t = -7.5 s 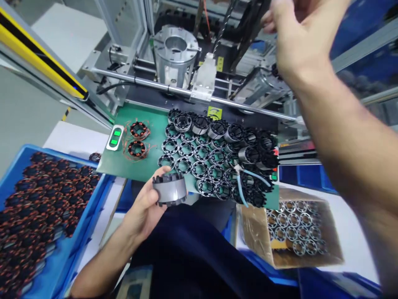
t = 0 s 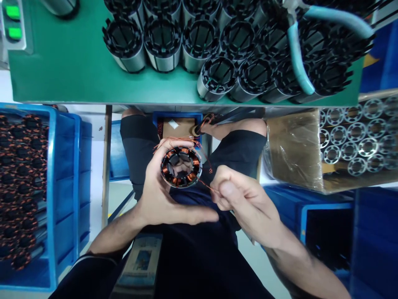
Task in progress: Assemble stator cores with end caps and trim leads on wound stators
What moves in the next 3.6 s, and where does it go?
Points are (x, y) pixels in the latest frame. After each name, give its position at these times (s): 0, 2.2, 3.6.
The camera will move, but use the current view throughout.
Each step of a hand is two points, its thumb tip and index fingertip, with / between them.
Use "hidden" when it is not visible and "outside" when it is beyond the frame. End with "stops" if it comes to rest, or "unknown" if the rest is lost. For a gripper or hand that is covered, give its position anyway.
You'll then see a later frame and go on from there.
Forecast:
copper-wound stator: (182, 167) (187, 202) (205, 181)
left hand: (218, 215)/(194, 147) (223, 198)/(206, 177) (182, 218)/(189, 206)
right hand: (220, 180)/(212, 202) (227, 208)/(212, 195) (233, 201)/(244, 206)

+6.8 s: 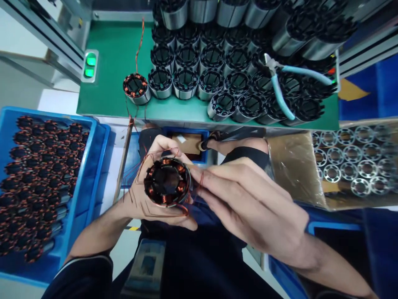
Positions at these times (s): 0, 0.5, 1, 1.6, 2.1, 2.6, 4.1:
copper-wound stator: (168, 182) (175, 162) (189, 172) (195, 164) (200, 167) (212, 198) (206, 195)
left hand: (195, 232)/(177, 159) (195, 166)/(192, 153) (213, 180)/(184, 155) (211, 178)/(212, 157) (228, 184)/(213, 162) (220, 222)/(235, 161) (230, 206)/(218, 179)
right hand: (204, 188)/(192, 170) (212, 200)/(209, 211) (205, 173)/(208, 170) (213, 190)/(217, 193) (205, 197)/(211, 203) (220, 190)/(229, 190) (228, 213)/(220, 200)

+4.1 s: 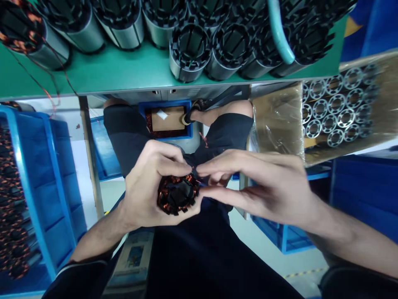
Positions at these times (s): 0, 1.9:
copper-wound stator: (178, 193) (208, 193)
left hand: (212, 197)/(191, 172) (233, 202)/(222, 202)
right hand: (208, 213)/(197, 197) (241, 196)/(259, 203)

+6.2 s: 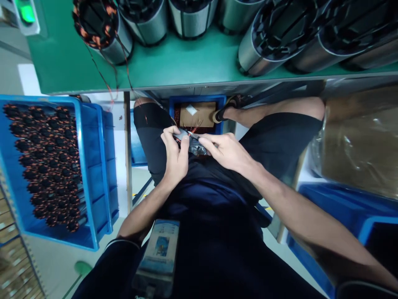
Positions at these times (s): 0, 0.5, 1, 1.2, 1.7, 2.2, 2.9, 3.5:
copper-wound stator: (187, 143) (177, 142) (194, 168) (195, 164) (199, 166) (197, 164) (193, 162) (199, 164)
wire cutters with light blue handles: (206, 144) (198, 132) (229, 179) (239, 182) (243, 184) (237, 171) (234, 168) (232, 173)
left hand: (186, 134)/(179, 135) (184, 146)/(176, 139) (183, 167)/(201, 147) (188, 170)/(201, 143) (207, 184)/(207, 145) unknown
right hand: (197, 139)/(195, 148) (184, 136)/(186, 141) (202, 192)/(198, 178) (222, 181)/(203, 162) (230, 176)/(211, 158) (234, 167)/(209, 145) (227, 163)/(207, 142) (225, 168)/(203, 149)

